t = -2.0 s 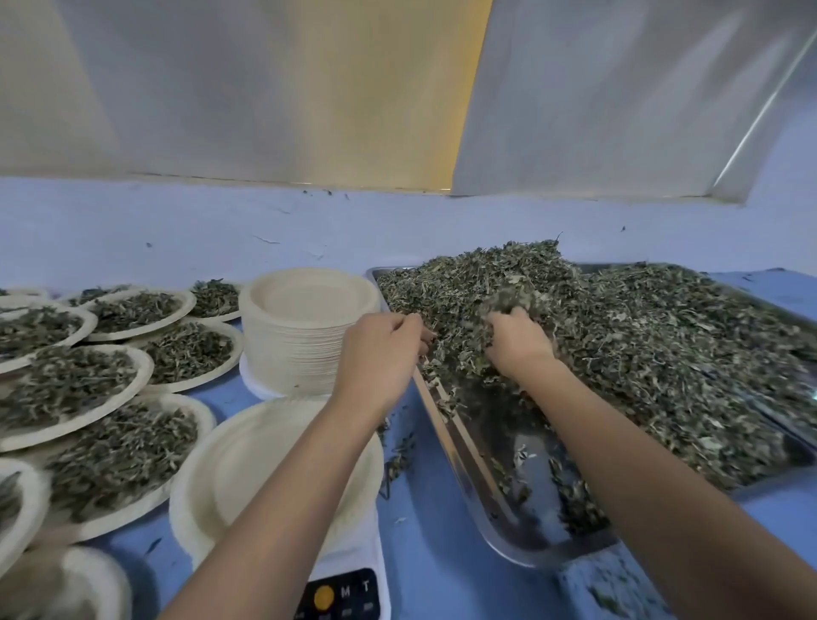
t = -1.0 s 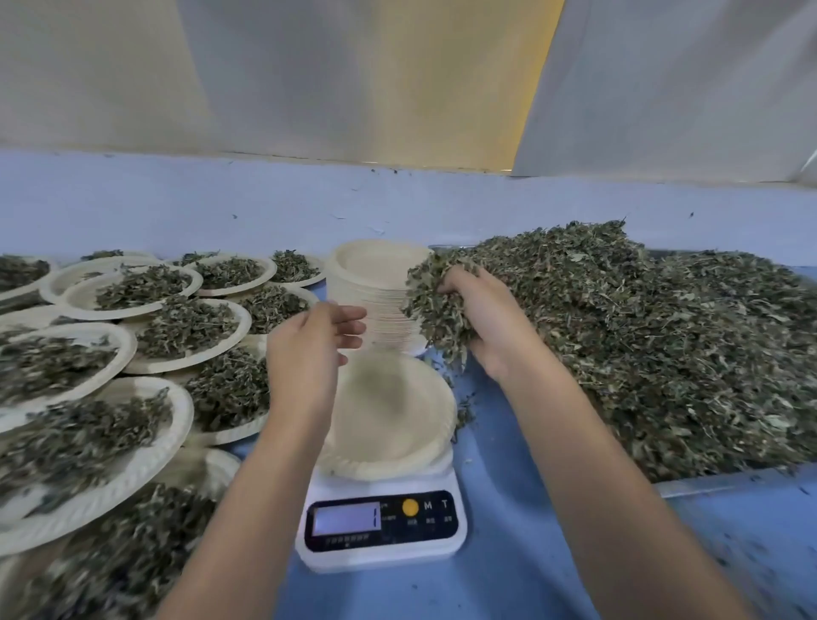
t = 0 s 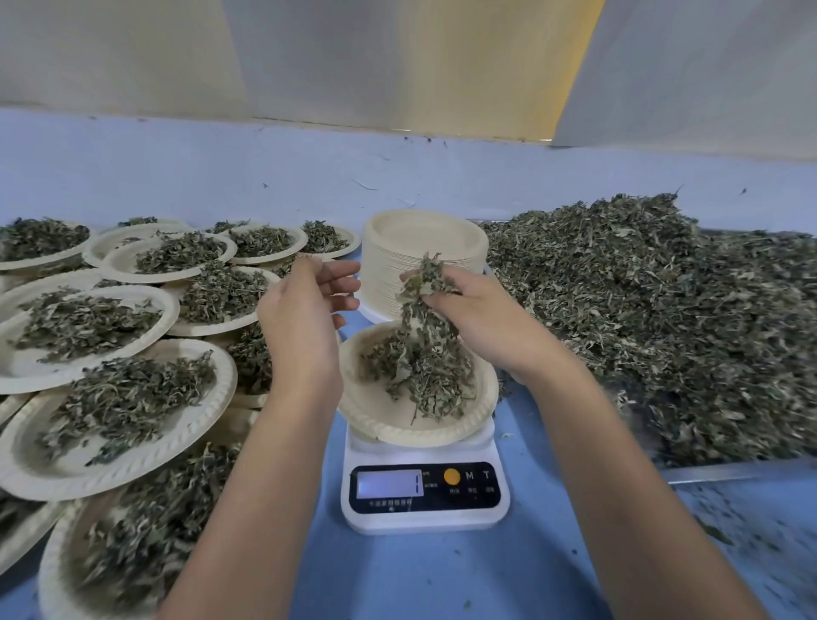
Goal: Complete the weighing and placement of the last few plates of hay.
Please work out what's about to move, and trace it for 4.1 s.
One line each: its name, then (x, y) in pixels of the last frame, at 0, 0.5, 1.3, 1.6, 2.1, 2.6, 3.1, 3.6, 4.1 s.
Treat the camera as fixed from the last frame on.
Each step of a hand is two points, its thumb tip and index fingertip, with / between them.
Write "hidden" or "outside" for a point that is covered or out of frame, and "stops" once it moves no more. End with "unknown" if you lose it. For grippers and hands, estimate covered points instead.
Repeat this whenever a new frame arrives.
handful of dried hay: (426, 320) (436, 273) (428, 286) (421, 294) (420, 288) (442, 255) (424, 263) (397, 297) (379, 311)
left hand: (313, 265)/(355, 265) (327, 270)/(364, 270) (327, 270)/(367, 269) (326, 262)/(368, 261) (330, 260)/(373, 263) (340, 267)/(379, 261) (378, 255)/(425, 259) (401, 277)/(420, 259) (368, 296)/(381, 288)
right hand: (425, 292)/(402, 285) (434, 260)/(410, 239) (415, 286)/(396, 264) (411, 282)/(395, 266) (417, 269)/(390, 270) (437, 238)/(418, 223) (424, 264)/(398, 246) (412, 312)/(381, 272) (438, 283)/(407, 246)

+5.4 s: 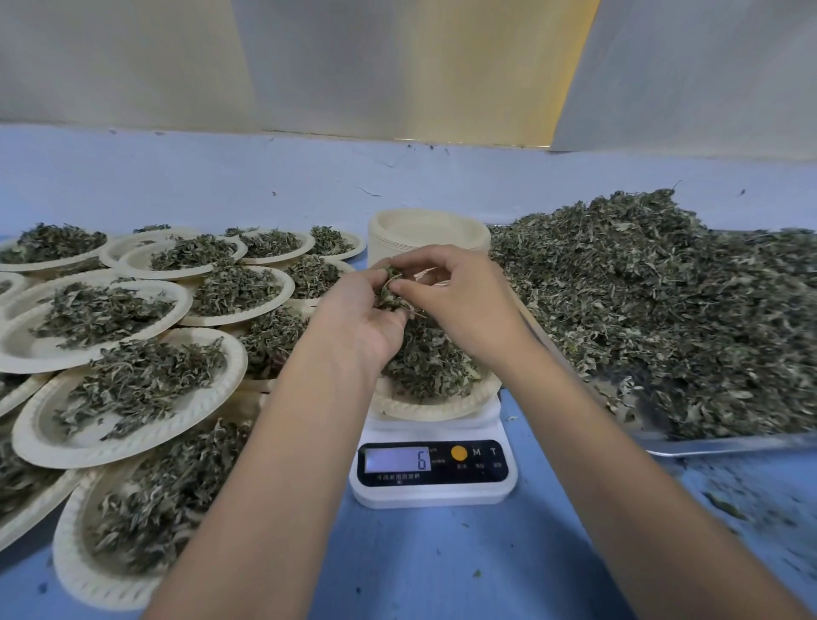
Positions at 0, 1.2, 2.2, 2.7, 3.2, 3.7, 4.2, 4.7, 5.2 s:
handful of dried hay: (392, 291) (375, 285) (388, 285) (392, 284) (438, 266) hidden hidden hidden hidden
left hand: (395, 273)/(407, 263) (376, 271)/(389, 250) (393, 260)/(410, 251) (396, 261)/(413, 252) (432, 250)/(445, 232) unknown
right hand: (390, 282)/(384, 261) (412, 264)/(405, 251) (422, 264)/(422, 266) (426, 254)/(424, 256) (442, 256)/(438, 259) unknown

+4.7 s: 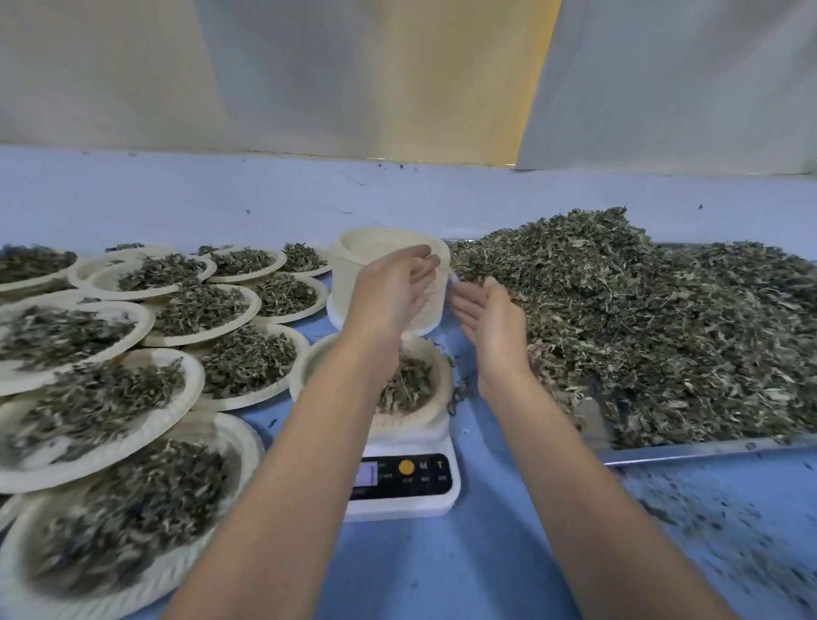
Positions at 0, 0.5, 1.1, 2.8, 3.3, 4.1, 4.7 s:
beige paper plate: (391, 382) (391, 382) (359, 372) hidden hidden (5, 272) (5, 272)
left hand: (419, 266)/(431, 251) (286, 328)/(294, 306) (299, 342)/(292, 323) unknown
right hand: (484, 286)/(451, 285) (449, 308)/(424, 305) (440, 308)/(413, 300) (149, 235)/(134, 235) (146, 243)/(133, 241) (273, 228)/(264, 225) (378, 253)/(376, 259)

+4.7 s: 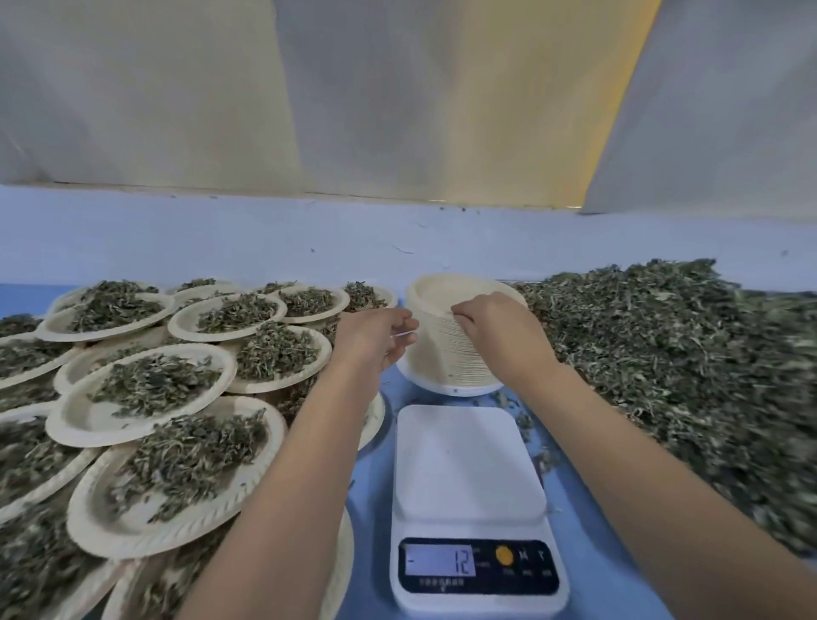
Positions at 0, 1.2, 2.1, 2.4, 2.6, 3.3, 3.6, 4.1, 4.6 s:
beige paper plate: (465, 295) (451, 336) (466, 448) (466, 454) stops
handful of dried hay: hidden hidden hidden hidden hidden hidden hidden (590, 376) (592, 345)
left hand: (399, 321)/(412, 314) (387, 334)/(392, 331) (362, 385)/(380, 408) (361, 392)/(378, 419) (359, 394)/(372, 419) (560, 354)/(559, 381) (549, 354)/(586, 366) (538, 347)/(574, 360) (478, 332)/(512, 337)
right hand: (462, 308)/(456, 312) (492, 309)/(499, 279) (525, 387)/(542, 415) (526, 393)/(548, 421) (530, 394)/(540, 418) (622, 394)/(664, 377) (592, 380)/(604, 361) (577, 396)/(577, 393) (604, 315)/(594, 320)

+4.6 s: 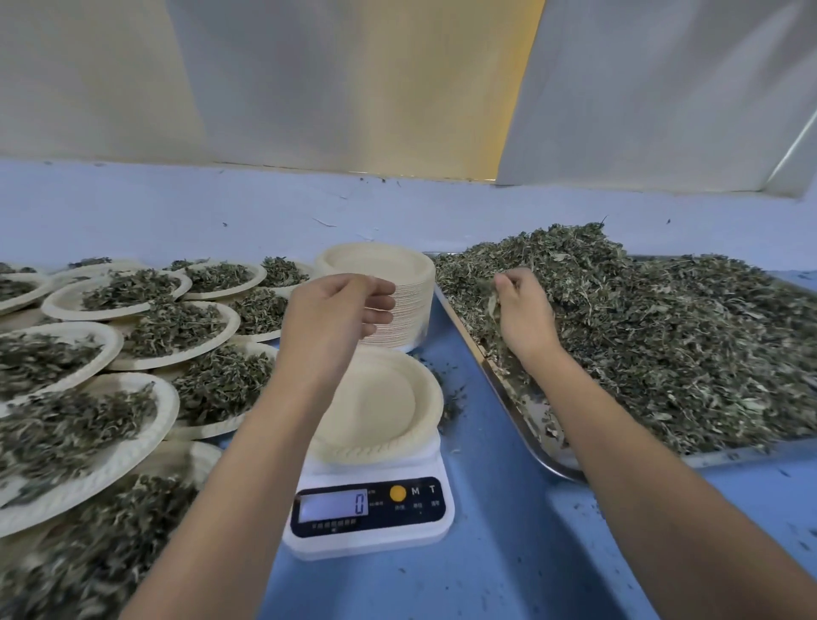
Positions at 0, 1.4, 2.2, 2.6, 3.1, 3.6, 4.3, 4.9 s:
handful of dried hay: (498, 304) (361, 317) (349, 372) (366, 400) stops
left hand: (365, 284)/(396, 287) (307, 261)/(340, 264) (303, 264)/(337, 266) (303, 265)/(337, 269) (310, 271)/(342, 274) (408, 282)/(436, 289) (463, 292)/(491, 297) (420, 298)/(449, 303)
right hand: (498, 271)/(491, 277) (369, 277)/(342, 286) (335, 306)/(320, 333) (361, 347)/(334, 334) (367, 324)/(358, 304) (509, 344)/(531, 318) (493, 344)/(498, 329) (490, 354)/(490, 348)

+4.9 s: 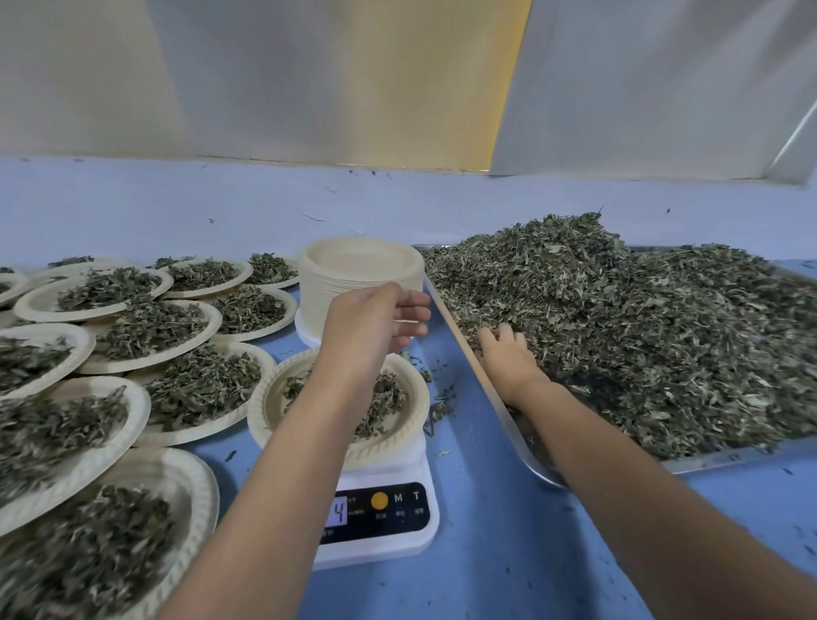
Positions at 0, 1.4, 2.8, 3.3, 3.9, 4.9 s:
handful of dried hay: (495, 331) (309, 317) (276, 311) (268, 311) stops
left hand: (403, 293)/(432, 299) (290, 301)/(319, 285) (256, 290)/(279, 281) (252, 291)/(272, 284) (249, 293)/(267, 286) (252, 297)/(265, 290)
right hand: (482, 350)/(483, 344) (321, 287)/(310, 280) (367, 266)/(348, 258) (332, 289)/(312, 291) (324, 309)/(319, 284) (325, 306)/(328, 283)

